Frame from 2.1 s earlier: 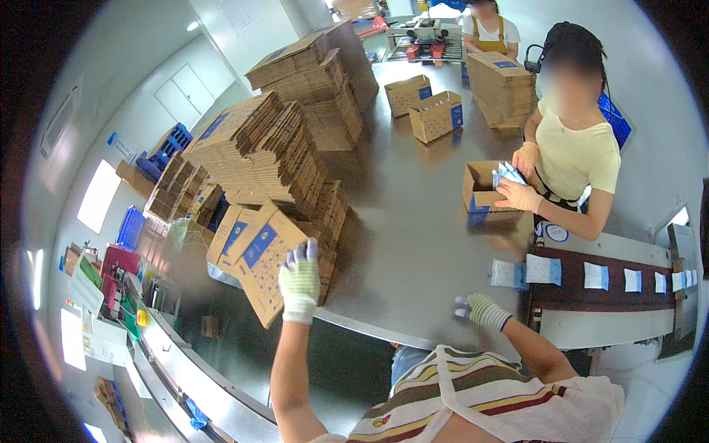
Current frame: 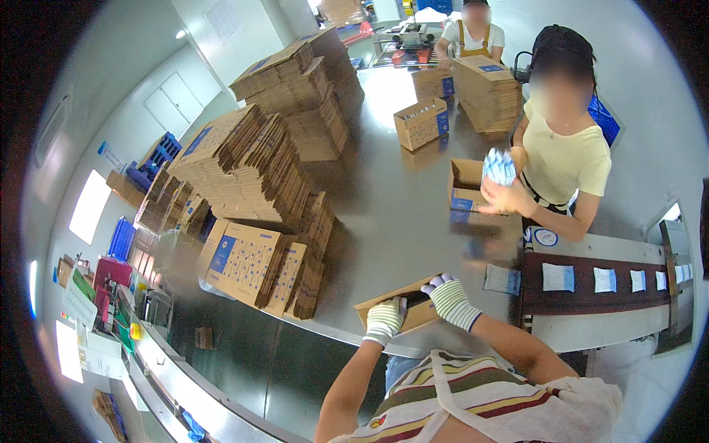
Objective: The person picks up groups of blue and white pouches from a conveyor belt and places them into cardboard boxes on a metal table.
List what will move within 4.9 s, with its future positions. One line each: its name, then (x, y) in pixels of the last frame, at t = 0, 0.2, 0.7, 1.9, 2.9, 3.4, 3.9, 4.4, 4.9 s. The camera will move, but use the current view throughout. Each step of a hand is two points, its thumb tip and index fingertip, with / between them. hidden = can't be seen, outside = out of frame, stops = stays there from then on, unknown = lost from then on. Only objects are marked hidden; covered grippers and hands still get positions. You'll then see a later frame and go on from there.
brown cardboard box with blue label: (403, 307) (403, 310) (419, 288) (426, 308) (414, 293) (412, 293) (411, 293) (417, 286) (413, 284)
left hand: (407, 302)/(400, 302) (422, 321)/(415, 303) (421, 316)/(410, 296) (412, 354)/(411, 351) (420, 347)/(418, 341) (423, 347)/(418, 341) (423, 347)/(419, 340) (412, 344)/(412, 338) (413, 338)/(415, 316)
right hand: (431, 298)/(429, 290) (432, 295)/(428, 287) (440, 292)/(455, 268) (418, 339)/(416, 335) (411, 337)/(409, 329) (411, 337)/(408, 328) (412, 338)/(408, 328) (410, 332)/(407, 324) (471, 299)/(470, 294)

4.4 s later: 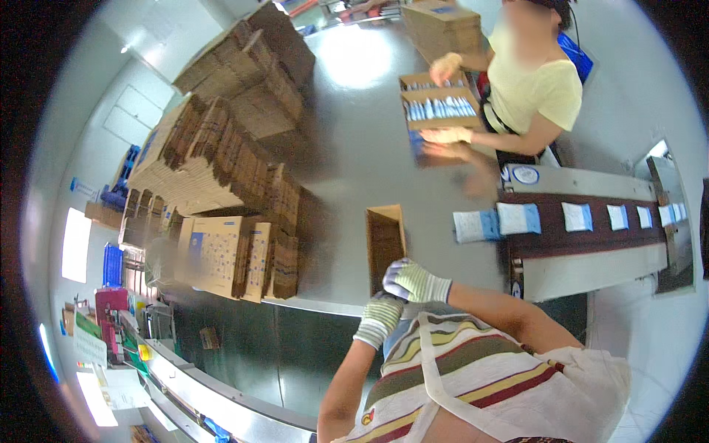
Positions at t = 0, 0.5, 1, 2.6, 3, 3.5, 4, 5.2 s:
brown cardboard box with blue label: (387, 246) (383, 245) (381, 245) (333, 256) (333, 256) (333, 256) (373, 268) (379, 282)
bunch of blue and white pouches: (476, 226) (476, 226) (476, 232) (383, 266) (388, 280) (388, 297) (403, 317) (407, 322)
bunch of blue and white pouches: hidden hidden hidden (473, 225) (473, 225) (473, 225) (473, 225) (448, 271)
left hand: (401, 306)/(401, 298) (400, 299)/(398, 275) (400, 300)/(399, 277) (359, 251)/(361, 244) (382, 261)/(381, 262) (388, 283)/(386, 280) (403, 300)/(396, 300) (405, 302)/(403, 298)
right hand: (393, 294)/(389, 287) (454, 250)/(453, 244) (477, 238)/(480, 227) (379, 272)/(374, 262) (400, 287)/(386, 263) (407, 314)/(402, 309) (484, 218)/(480, 209) (458, 274)/(451, 269)

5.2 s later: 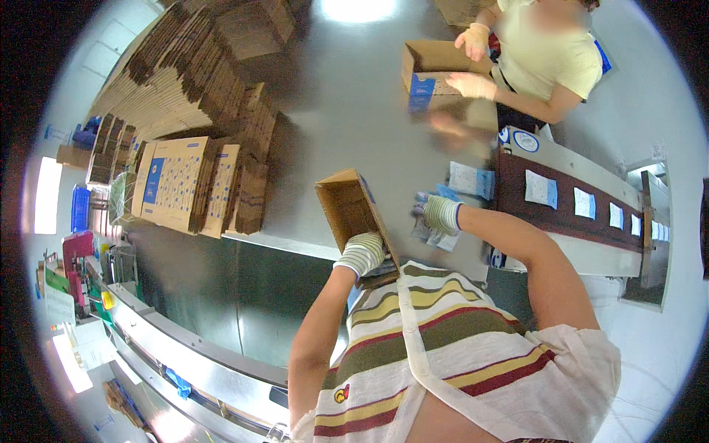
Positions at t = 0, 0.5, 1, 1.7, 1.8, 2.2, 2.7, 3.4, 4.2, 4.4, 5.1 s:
brown cardboard box with blue label: (354, 224) (384, 264) (384, 264) (356, 231) (356, 230) (352, 232) (377, 252) (381, 249) (363, 214) (363, 195) outside
bunch of blue and white pouches: (432, 221) (353, 200) (349, 219) (365, 236) (367, 238) (363, 239) (376, 249) (371, 234) (362, 206) (362, 206) hidden
bunch of blue and white pouches: (471, 181) (471, 181) (471, 181) (471, 181) (470, 179) (428, 231) (339, 185) (340, 204) (354, 178) (354, 178) hidden
left hand: (379, 249)/(377, 244) (384, 234)/(382, 229) (353, 197)/(354, 194) (368, 213)/(364, 211) (372, 219)/(370, 216) (366, 225)/(363, 218) (375, 211)/(373, 202) (386, 235)/(381, 217) (361, 245)/(348, 230) (363, 229)/(351, 220) (283, 242)/(275, 227)
right hand: (437, 226)/(429, 219) (360, 217)/(348, 182) (355, 220)/(351, 206) (473, 167)/(469, 150) (473, 174)/(471, 161) (429, 244)/(428, 224) (341, 203)/(329, 187) (357, 213)/(347, 176) (383, 232)/(388, 210) (381, 259)/(372, 237) (332, 100)/(335, 80)

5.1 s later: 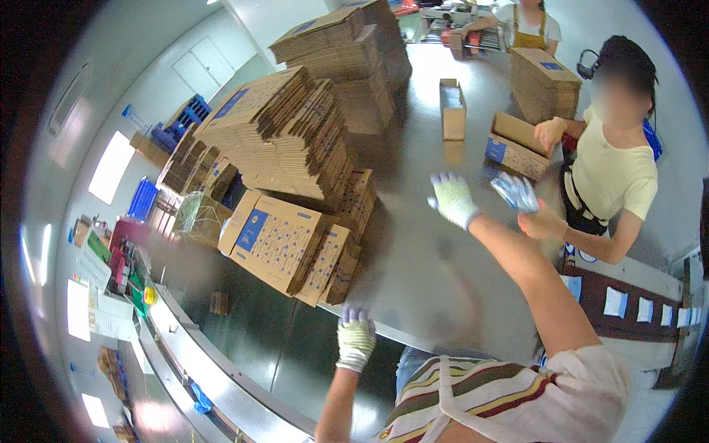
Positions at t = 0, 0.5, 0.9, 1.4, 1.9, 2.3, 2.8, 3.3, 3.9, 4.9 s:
brown cardboard box with blue label: (271, 240) (269, 242) (274, 251) (417, 290) (448, 318) (436, 319) (437, 311) (435, 318) (442, 311) (435, 307)
left hand: (368, 321)/(364, 306) (312, 231)/(309, 212) (314, 247)/(311, 237) (351, 333)/(345, 315) (387, 302)/(359, 298) (380, 297)/(352, 294) (399, 325)/(386, 303) (401, 327)/(373, 309) (436, 306)/(420, 319) (450, 326)/(443, 306)
right hand: (433, 203)/(436, 184) (468, 336)/(472, 325) (470, 335)/(473, 323) (521, 257)/(509, 246) (529, 291)/(501, 283) (499, 292)/(485, 284) (474, 303)/(486, 278) (473, 319)/(478, 296) (464, 307)/(468, 300) (464, 305)/(465, 295)

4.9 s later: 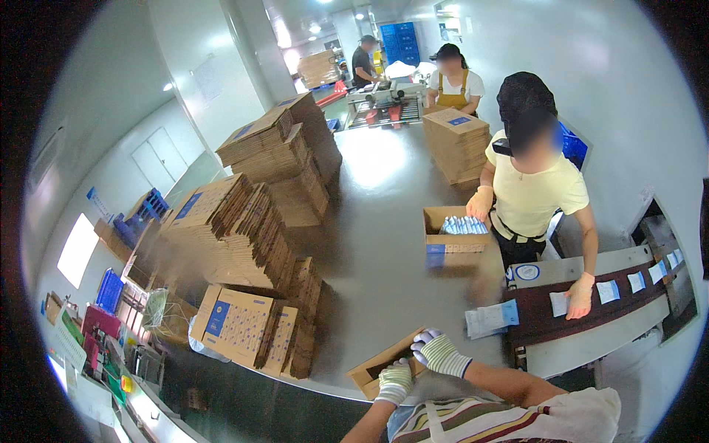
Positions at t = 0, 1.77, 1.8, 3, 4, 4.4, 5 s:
brown cardboard box with blue label: (390, 363) (391, 353) (388, 354) (379, 345) (379, 344) (385, 349) (397, 347)
bunch of blue and white pouches: hidden (494, 316) (494, 316) (494, 316) (462, 360) (420, 344) (402, 366)
left hand: (413, 378)/(401, 363) (389, 403)/(396, 387) (393, 400)/(397, 383) (399, 389)/(396, 372) (403, 386)/(400, 376) (416, 393)/(416, 384) (418, 395)/(415, 383)
right hand: (417, 356)/(416, 347) (401, 367)/(397, 365) (400, 366)/(396, 364) (468, 348)/(462, 340) (470, 367)/(463, 347) (422, 362)/(412, 343) (411, 377)/(403, 360)

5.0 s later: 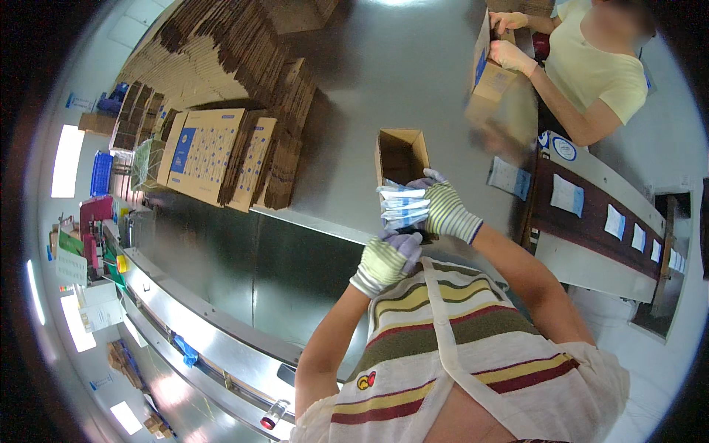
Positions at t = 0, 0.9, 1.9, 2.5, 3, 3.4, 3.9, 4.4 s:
brown cardboard box with blue label: (403, 179) (381, 188) (389, 197) (386, 198) (383, 200) (384, 196) (391, 212) (389, 216)
bunch of blue and white pouches: (403, 206) (403, 238) (413, 247) (407, 248) (408, 256) stops
bunch of blue and white pouches: (508, 177) (508, 177) (508, 177) (496, 194) (442, 195) (376, 198) (397, 217) (407, 235)
left hand: (415, 248)/(415, 233) (406, 216)/(402, 212) (419, 231)/(404, 226) (413, 232)/(400, 225) (413, 234)/(405, 227) (428, 243)/(421, 232) (388, 186)/(385, 183) (406, 210)/(403, 209)
right hand: (409, 220)/(404, 196) (414, 231)/(407, 201) (536, 176)/(540, 163) (494, 200)/(501, 181) (438, 210)/(427, 190) (391, 209)/(390, 179) (415, 225)/(416, 171) (445, 225)/(452, 201)

